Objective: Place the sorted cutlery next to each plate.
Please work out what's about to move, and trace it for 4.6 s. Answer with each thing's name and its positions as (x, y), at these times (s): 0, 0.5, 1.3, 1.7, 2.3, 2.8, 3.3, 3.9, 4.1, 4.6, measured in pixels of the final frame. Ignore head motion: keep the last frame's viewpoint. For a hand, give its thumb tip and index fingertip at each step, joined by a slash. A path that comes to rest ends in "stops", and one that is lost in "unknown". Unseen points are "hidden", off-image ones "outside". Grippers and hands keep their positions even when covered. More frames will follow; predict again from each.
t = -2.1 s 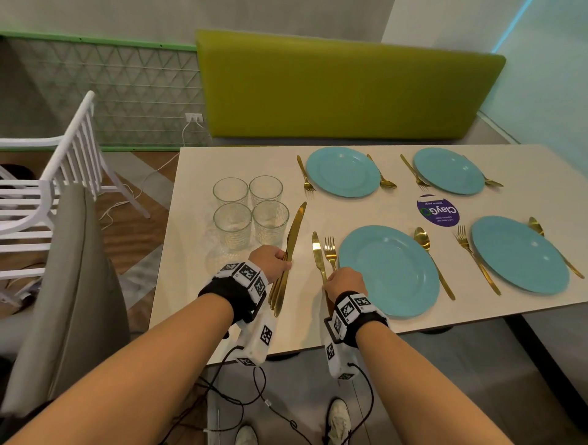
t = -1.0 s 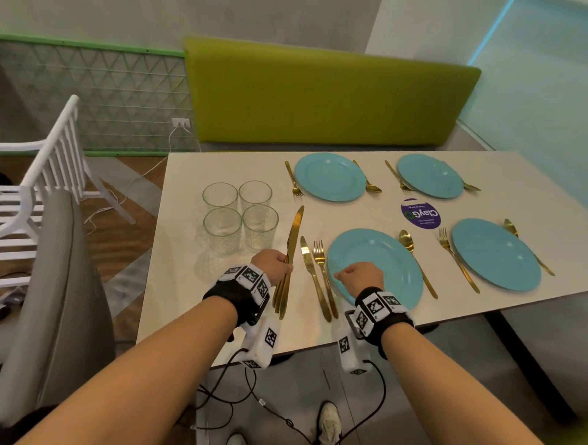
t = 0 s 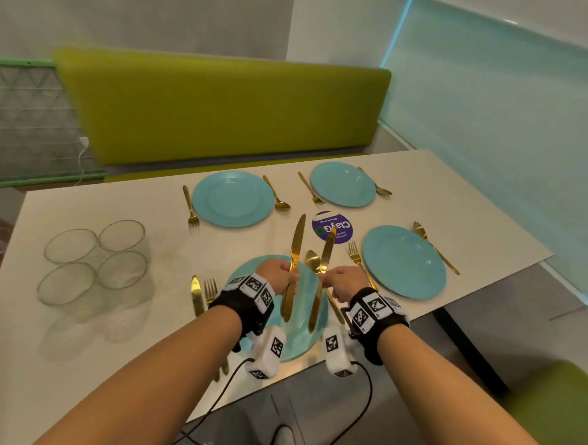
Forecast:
gold table knife: (322, 278) (345, 282) (346, 277) (347, 275) (348, 273) (358, 271) stops
gold table knife: hidden hidden hidden hidden hidden (299, 262) (263, 251) (302, 183) stops
gold table knife: (294, 265) (303, 248) (314, 245) (318, 246) (316, 247) (280, 252) (246, 232) (234, 188) stops
left hand: (298, 280)/(300, 281) (309, 255)/(305, 258) (323, 252)/(320, 255) (325, 254)/(327, 255) (325, 253)/(324, 255) (293, 272)/(290, 267) (259, 239)/(255, 246) (240, 191)/(244, 193) stops
right hand: (320, 276)/(320, 283) (351, 272)/(354, 276) (359, 277)/(360, 281) (363, 275)/(361, 279) (358, 269)/(361, 272) (297, 264)/(290, 258) (276, 243)/(272, 241) (307, 185)/(308, 191) (306, 189)/(307, 193) (308, 191)/(309, 195)

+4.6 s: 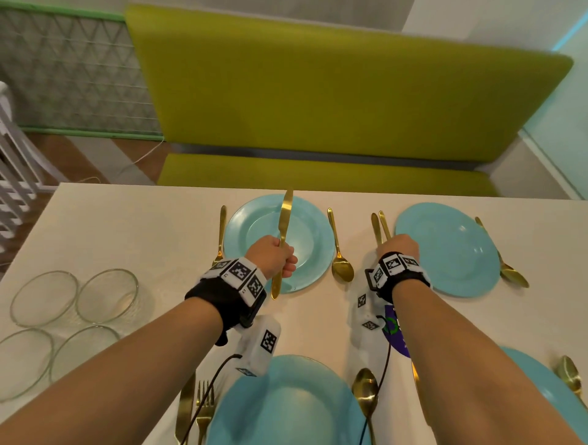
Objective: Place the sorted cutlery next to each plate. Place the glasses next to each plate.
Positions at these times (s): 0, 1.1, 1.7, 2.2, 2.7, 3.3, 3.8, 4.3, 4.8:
gold table knife: (379, 237) (383, 252) stops
gold table knife: (281, 243) (288, 260) (193, 337) (138, 350) (208, 253) (210, 240) (213, 235) (208, 237) (209, 254)
left hand: (290, 245)/(293, 250) (285, 274)/(293, 277) (161, 375)/(174, 332) (102, 381)/(129, 331) (98, 215)/(97, 222) (122, 213)/(116, 213) (127, 216)/(123, 214) (113, 219)/(107, 218) outside
right hand: (387, 249)/(387, 253) (342, 240)/(345, 236) (169, 394)/(159, 385) (119, 368)/(131, 367) (198, 245)/(210, 251) (207, 240)/(218, 243) (215, 232)/(221, 235) (210, 231)/(212, 238) (158, 338)/(178, 328)

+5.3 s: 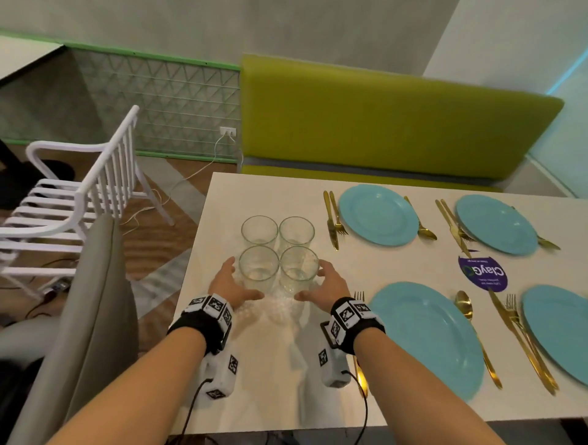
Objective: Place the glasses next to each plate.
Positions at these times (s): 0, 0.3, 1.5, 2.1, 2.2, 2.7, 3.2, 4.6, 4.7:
clear drinking glass: (259, 269) (260, 268) (445, 248) (500, 225) (501, 227) (497, 233) (506, 254) (504, 259) (504, 259)
clear drinking glass: (300, 269) (299, 269) (554, 284) (579, 265) (578, 265) (579, 265) (576, 266) stops
left hand: (263, 296)/(232, 259) (275, 291)/(247, 256) (451, 272)/(423, 234) (509, 245)/(478, 218) (509, 247)/(479, 220) (507, 251)/(477, 226) (518, 273)/(488, 244) unknown
right hand: (295, 296)/(318, 263) (285, 292)/(309, 258) (527, 285)/(561, 286) (561, 265)/outside (560, 265)/outside (557, 264)/(587, 271) (559, 272)/outside (329, 262)/(346, 245) (307, 261)/(328, 242)

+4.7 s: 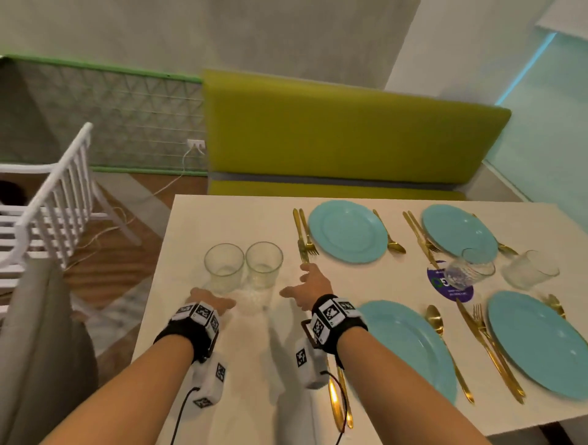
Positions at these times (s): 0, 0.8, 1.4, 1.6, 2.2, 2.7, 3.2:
clear drinking glass: (225, 267) (235, 263) (336, 260) (345, 262) (353, 267) (353, 279) (357, 279)
clear drinking glass: (264, 264) (281, 262) (420, 271) (425, 274) stops
left hand: (235, 302)/(205, 298) (250, 283)/(227, 256) (348, 282)/(324, 250) (358, 283)/(333, 252) (365, 289)/(341, 257) (364, 301)/(340, 269) (371, 298)/(329, 258)
right hand: (279, 290)/(300, 267) (271, 277)/(290, 254) (406, 278)/(432, 270) (411, 280)/(439, 273) (413, 285)/(438, 276) (426, 302)/(452, 279) (448, 305)/(473, 282)

